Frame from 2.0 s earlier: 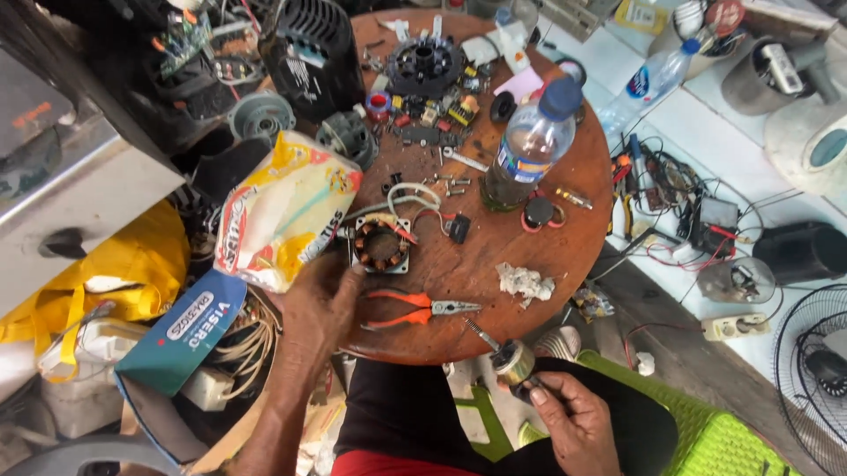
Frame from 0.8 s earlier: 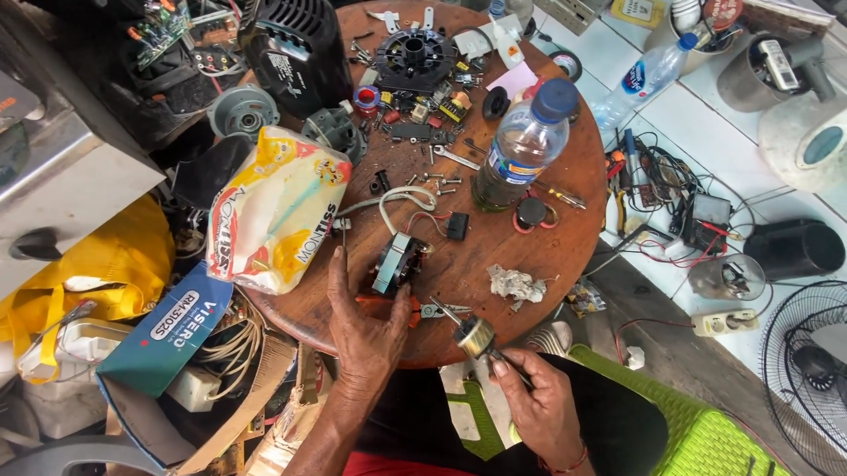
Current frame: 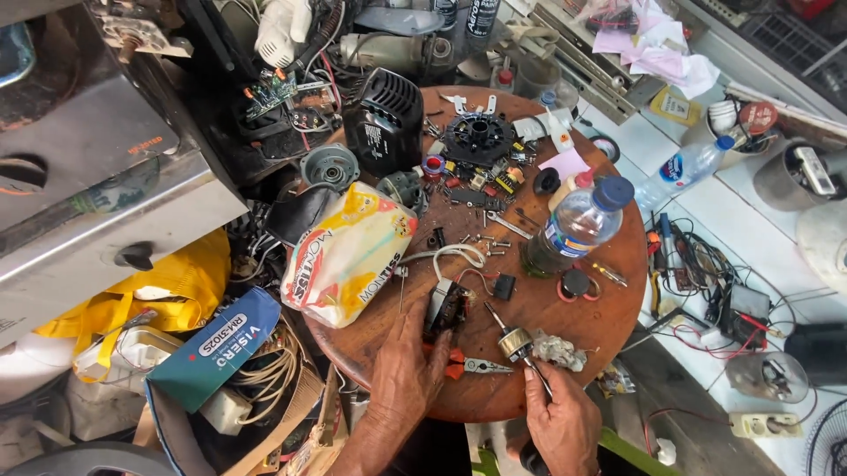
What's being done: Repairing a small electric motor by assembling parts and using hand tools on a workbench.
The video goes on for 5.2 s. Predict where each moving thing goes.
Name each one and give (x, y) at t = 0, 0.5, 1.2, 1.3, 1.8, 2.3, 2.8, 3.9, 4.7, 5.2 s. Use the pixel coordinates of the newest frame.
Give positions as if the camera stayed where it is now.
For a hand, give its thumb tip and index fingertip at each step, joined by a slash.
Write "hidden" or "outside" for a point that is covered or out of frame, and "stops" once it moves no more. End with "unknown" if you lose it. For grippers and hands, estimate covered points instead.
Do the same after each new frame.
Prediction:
motor rotor with steel shaft: (515, 345) (523, 336) (516, 335) (513, 336) (514, 340) (518, 344) (517, 340) (524, 447) (483, 435) (490, 438)
round grey motor end cover with bearing: (330, 168) (330, 168) (330, 168) (330, 168) (330, 168) (311, 145) (296, 126) (405, 362) (435, 381) (448, 382)
left hand: (447, 334)/(423, 294) (444, 326)/(426, 296) (434, 265)/(408, 221) (427, 208)/(397, 157) (344, 137)/(301, 144) (287, 140)/(284, 132) (275, 122)/(271, 125) (368, 348)/(420, 322) (429, 400)/(441, 352) (450, 403)/(454, 358)
right hand: (531, 376)/(536, 360) (534, 364)/(543, 349) (530, 364)/(537, 349) (529, 365)/(536, 349) (534, 372)/(541, 355) (535, 375)/(542, 355) (533, 372)/(542, 349) outside/(543, 456) (504, 467)/(514, 443) (510, 473)/(521, 456)

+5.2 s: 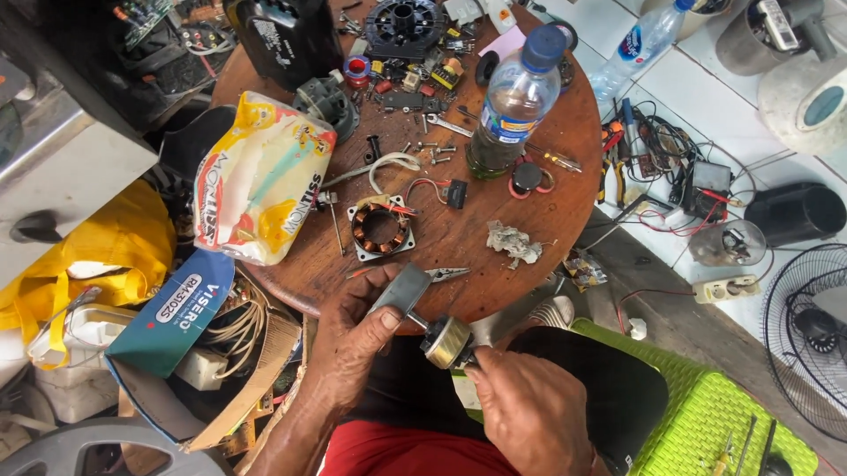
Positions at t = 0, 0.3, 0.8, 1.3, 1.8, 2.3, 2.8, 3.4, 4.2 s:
motor rotor with steel shaft: (447, 342) (455, 335) (538, 330) (573, 336) (541, 377) (488, 374) (488, 348) stops
round grey motor end cover with bearing: (398, 296) (414, 289) (430, 294) (433, 312) (451, 325) (476, 342) (468, 321) (488, 344) (496, 341)
left hand: (393, 314)/(403, 272) (410, 304)/(411, 267) (374, 272)/(435, 259) (386, 288)/(442, 279) (399, 298)/(457, 298) (449, 321)/(482, 308) (474, 342)/(462, 290) (519, 386)/(474, 298) (517, 385)/(479, 299)
right hand: (470, 370)/(480, 353) (473, 360)/(485, 345) (515, 368)/(522, 300) (546, 348)/(579, 306) (506, 388)/(545, 350) (450, 396)/(483, 350) (518, 412)/(522, 360) (523, 380)/(508, 369) (532, 379)/(515, 373)

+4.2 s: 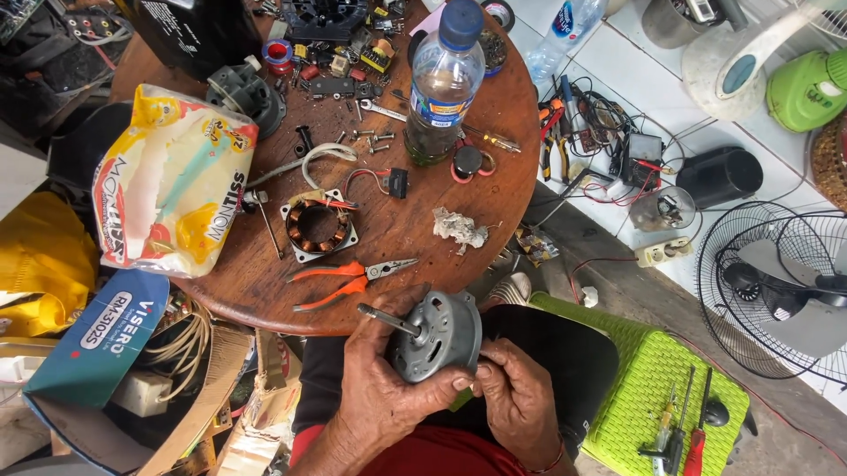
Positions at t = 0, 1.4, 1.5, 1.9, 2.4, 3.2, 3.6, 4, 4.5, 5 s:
motor rotor with steel shaft: (437, 340) (430, 348) (436, 354) (450, 355) (445, 355) (456, 342) (448, 346) (424, 339) stops
round grey motor end cover with bearing: (438, 337) (447, 351) (453, 354) (459, 349) (455, 351) (412, 319) (386, 305) (407, 324) stops
left hand: (463, 379)/(423, 293) (487, 399)/(429, 304) (491, 406)/(426, 294) (500, 392)/(422, 294) (495, 396)/(420, 296) (436, 357)/(378, 261) (374, 324)/(380, 265) (385, 323)/(416, 291) (390, 324)/(417, 280) (392, 327)/(414, 282)
right hand: (483, 367)/(468, 361) (477, 402)/(460, 347) (461, 375)/(456, 344) (448, 363)/(448, 337) (451, 372)/(450, 348) (471, 362)/(467, 345) (474, 372)/(475, 359) (449, 374)/(461, 350) (453, 373)/(466, 356) (454, 374)/(467, 357)

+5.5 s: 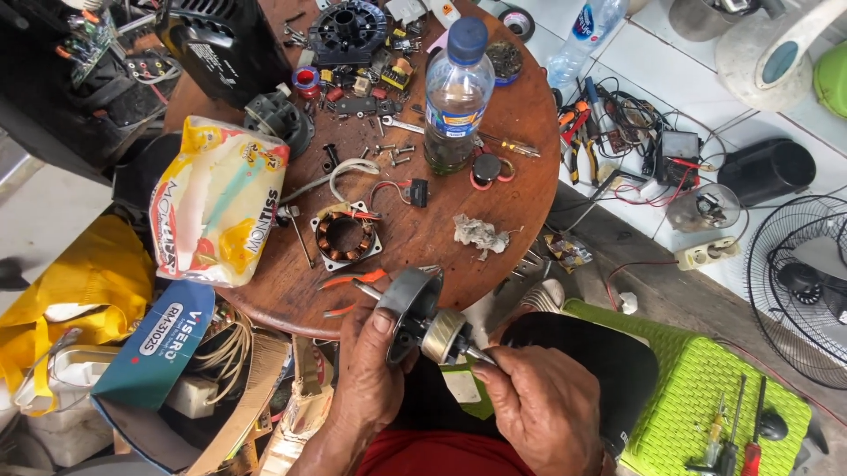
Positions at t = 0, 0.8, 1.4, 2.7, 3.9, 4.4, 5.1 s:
motor rotor with steel shaft: (445, 337) (438, 334) (444, 336) (448, 341) (439, 331) (440, 329) (484, 348)
round grey motor end cover with bearing: (409, 313) (421, 318) (424, 320) (426, 322) (459, 334) (457, 334) (335, 283)
left hand: (386, 315)/(404, 291) (403, 318)/(420, 288) (404, 324)/(425, 289) (416, 342)/(422, 283) (489, 380)/(423, 278) (490, 380)/(428, 289) (322, 279)/(327, 263)
right hand: (477, 370)/(492, 358) (468, 370)/(484, 355) (477, 370)/(489, 356) (477, 376)/(487, 362) (469, 363)/(476, 350) (475, 373)/(478, 346) (503, 368)/(504, 363)

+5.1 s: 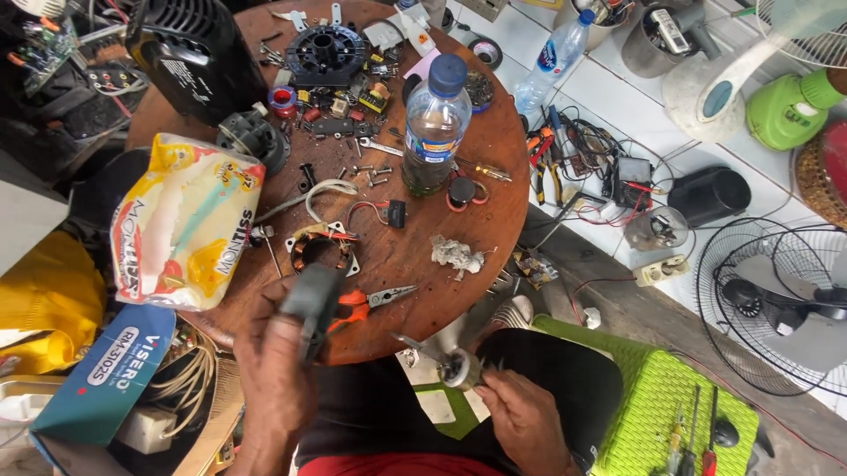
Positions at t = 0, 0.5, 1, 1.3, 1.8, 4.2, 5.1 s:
motor rotor with steel shaft: (459, 369) (489, 367) (466, 378) (464, 392) (440, 386) hidden hidden
round grey motor end cover with bearing: (311, 308) (404, 273) (391, 254) (389, 250) (389, 250) (389, 250) hidden
left hand: (298, 305)/(302, 288) (402, 278)/(397, 260) (398, 275)/(376, 224) (469, 390)/(466, 352) (449, 406)/(430, 355) unknown
right hand: (479, 389)/(479, 384) (494, 397)/(478, 397) (476, 415)/(460, 414) (473, 426)/(457, 425) (460, 417)/(456, 431) unknown

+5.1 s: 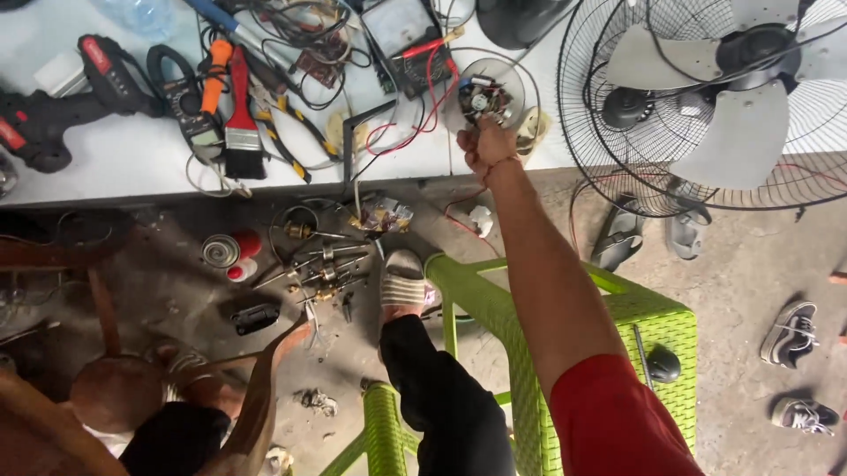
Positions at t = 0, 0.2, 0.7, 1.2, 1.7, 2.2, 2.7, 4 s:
clear plastic cup of small parts: (486, 98) (467, 109) (566, 383) (624, 462) outside stops
right hand: (477, 124)/(468, 130) (470, 143)/(464, 148) (648, 435)/(609, 363) outside/(645, 430) outside outside outside outside

